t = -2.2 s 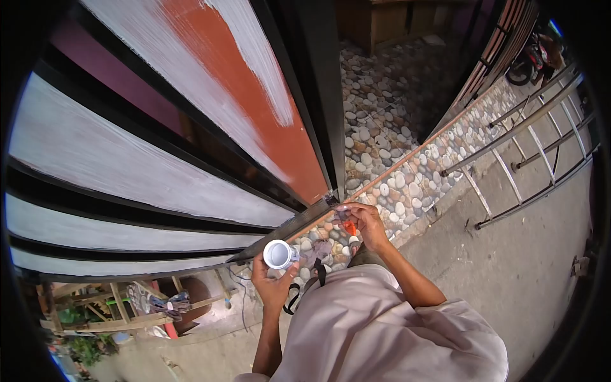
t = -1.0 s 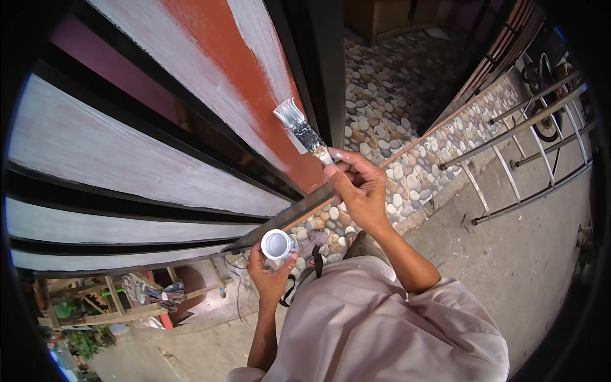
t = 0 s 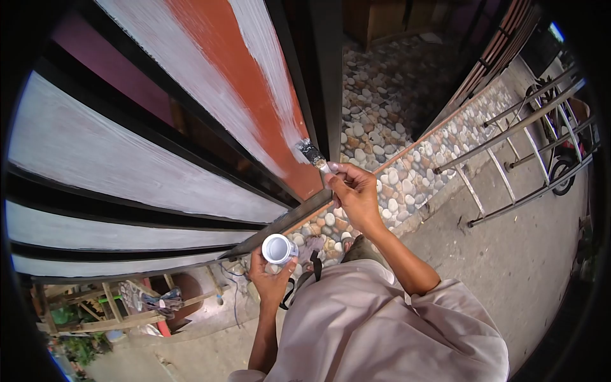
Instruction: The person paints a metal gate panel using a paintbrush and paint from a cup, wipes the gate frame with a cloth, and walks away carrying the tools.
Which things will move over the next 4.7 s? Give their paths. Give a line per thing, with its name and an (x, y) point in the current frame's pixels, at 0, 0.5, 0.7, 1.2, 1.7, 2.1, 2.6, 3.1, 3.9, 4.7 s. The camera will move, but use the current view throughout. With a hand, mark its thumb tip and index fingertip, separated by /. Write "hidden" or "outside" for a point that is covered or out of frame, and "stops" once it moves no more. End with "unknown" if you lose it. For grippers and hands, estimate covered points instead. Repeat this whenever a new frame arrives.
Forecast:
paintbrush: (320, 162) (313, 120) (309, 120) (333, 185) (331, 182) (330, 174) (330, 163) (322, 132) (321, 130) (325, 150)
right hand: (327, 175)/(324, 169) (326, 143)/(323, 130) (325, 147)/(322, 130) (340, 200)/(342, 192) (339, 195)/(337, 184) (340, 188)/(339, 177) (342, 180)/(340, 165) (340, 153)/(339, 133) (335, 160)/(336, 138) (341, 169)/(337, 153)

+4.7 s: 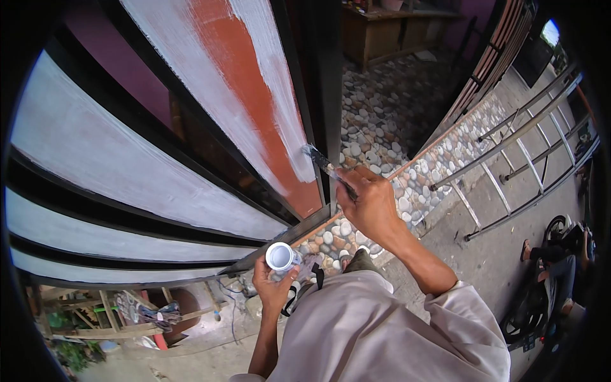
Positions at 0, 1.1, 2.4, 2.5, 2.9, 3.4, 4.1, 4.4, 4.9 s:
paintbrush: (328, 169) (326, 162) (321, 171) (325, 197) (313, 188) (307, 197) (278, 64) (322, 156) (273, 56)
small white paint cup: (281, 257) (279, 257) (278, 257) (278, 258) (277, 257) (273, 260) (265, 269) (264, 270) (260, 267)
left hand: (296, 268)/(276, 253) (296, 268)/(274, 253) (295, 269)/(274, 253) (296, 269)/(274, 253) (294, 269)/(273, 253) (290, 271)/(269, 256) (279, 284)/(260, 266) (277, 285)/(259, 267) (274, 280)/(254, 265)
right hand: (343, 186)/(339, 171) (344, 190)/(341, 172) (334, 191)/(331, 176) (333, 211)/(332, 198) (318, 200)/(317, 197) (313, 210)/(313, 203) (302, 102)/(301, 88) (340, 182)/(343, 170) (317, 93)/(320, 58)

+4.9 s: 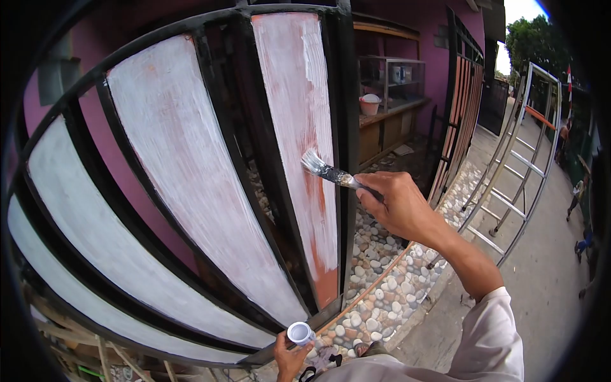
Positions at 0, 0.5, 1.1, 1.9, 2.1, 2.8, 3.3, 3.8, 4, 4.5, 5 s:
paintbrush: (344, 179) (353, 145) (343, 50) (348, 164) (345, 70) (328, 93) (344, 266) (333, 301) (330, 305) (329, 307) (339, 296)
small white paint cup: (300, 333) (303, 326) (304, 321) (308, 321) (309, 322) (310, 323) (308, 318) (309, 313) (311, 314) (314, 316) (310, 310)
left hand: (313, 343)/(294, 333) (316, 335)/(297, 325) (317, 330)/(299, 318) (321, 329)/(303, 319) (323, 330)/(304, 319) (323, 332)/(304, 321) (320, 327)/(300, 315) (316, 323)/(297, 307) (318, 323)/(300, 308) (319, 325)/(302, 309) (319, 319)/(299, 306)
right hand: (364, 193)/(361, 179) (375, 151)/(370, 144) (366, 68)/(362, 68) (375, 170)/(382, 173) (372, 73)/(375, 79) (350, 113)/(354, 117) (363, 272)/(358, 265) (352, 299)/(345, 294) (344, 304)/(340, 299) (344, 303)/(343, 301) (357, 294)/(352, 288)

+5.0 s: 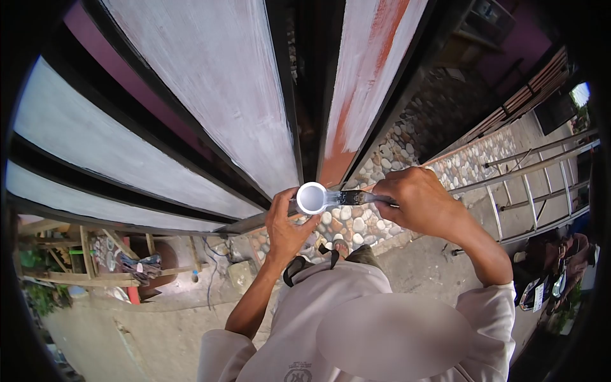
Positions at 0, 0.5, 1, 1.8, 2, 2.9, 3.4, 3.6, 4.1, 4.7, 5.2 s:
paintbrush: (358, 198) (397, 137) (405, 137) (428, 56) (401, 122) (433, 96) outside (432, 97) outside hidden (474, 20)
small white paint cup: (310, 199) (303, 201) (299, 210) (303, 213) (303, 214) (306, 217) (307, 213) (307, 212) (308, 211) (310, 209) (315, 210)
left hand: (317, 213)/(298, 189) (314, 215)/(297, 194) (311, 224)/(293, 203) (314, 228)/(297, 206) (313, 231)/(296, 209) (316, 234)/(297, 212) (315, 227)/(299, 208) (316, 227)/(298, 207) (319, 226)/(300, 204) (320, 227)/(302, 204) (325, 227)/(307, 204)
right hand: (383, 205)/(379, 194) (409, 168)/(415, 156) (409, 165)/(416, 154) (437, 100)/(442, 91) (412, 153)/(418, 143) (452, 122)/(452, 115) (499, 16)/(498, 17) (457, 119)/(455, 118) (502, 28)/(501, 23) unknown

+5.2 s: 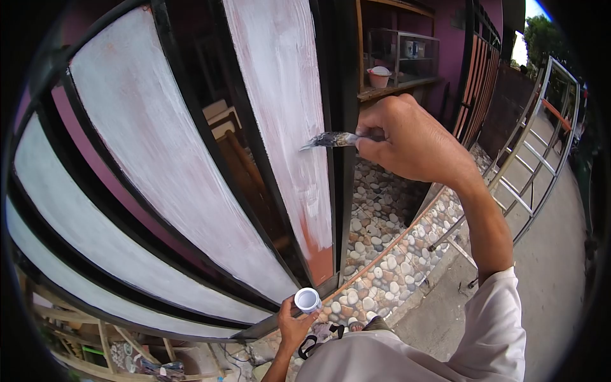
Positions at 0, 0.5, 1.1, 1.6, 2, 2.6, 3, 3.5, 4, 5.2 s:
paintbrush: (343, 139) (325, 194) (329, 208) (333, 262) (327, 242) (322, 206) (316, 179) (305, 124) (302, 69) (339, 216)
small white paint cup: (307, 300) (305, 301) (305, 303) (301, 305) stops
left hand: (319, 311)/(300, 297) (317, 311)/(298, 297) (317, 314)/(298, 300) (312, 315)/(296, 302) (310, 317)/(295, 304) (311, 316)/(293, 302) stops
right hand: (367, 143)/(372, 139) (341, 214)/(343, 205) (343, 229)/(345, 217) (341, 274)/(343, 270) (335, 251)/(337, 247) (332, 219)/(336, 216) (333, 193)/(339, 188) (331, 139)/(337, 137) (326, 90)/(334, 88) (351, 237)/(353, 228)

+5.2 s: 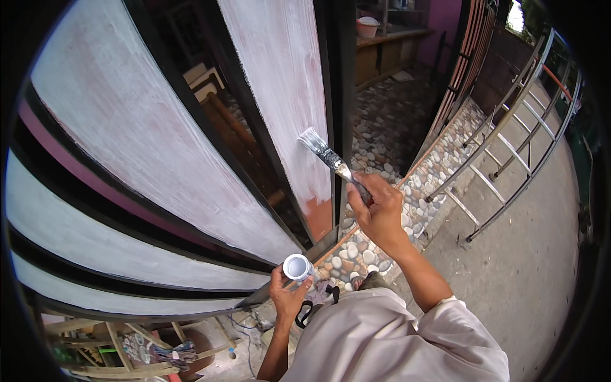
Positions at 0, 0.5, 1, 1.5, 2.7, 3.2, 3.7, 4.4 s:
paintbrush: (337, 165) (341, 190) (340, 104) (344, 101) outside outside outside outside
right hand: (352, 189)/(354, 178) (354, 201)/(356, 197) (358, 129)/(362, 117) (362, 131)/(366, 116) outside outside (322, 12)/(322, 2) outside

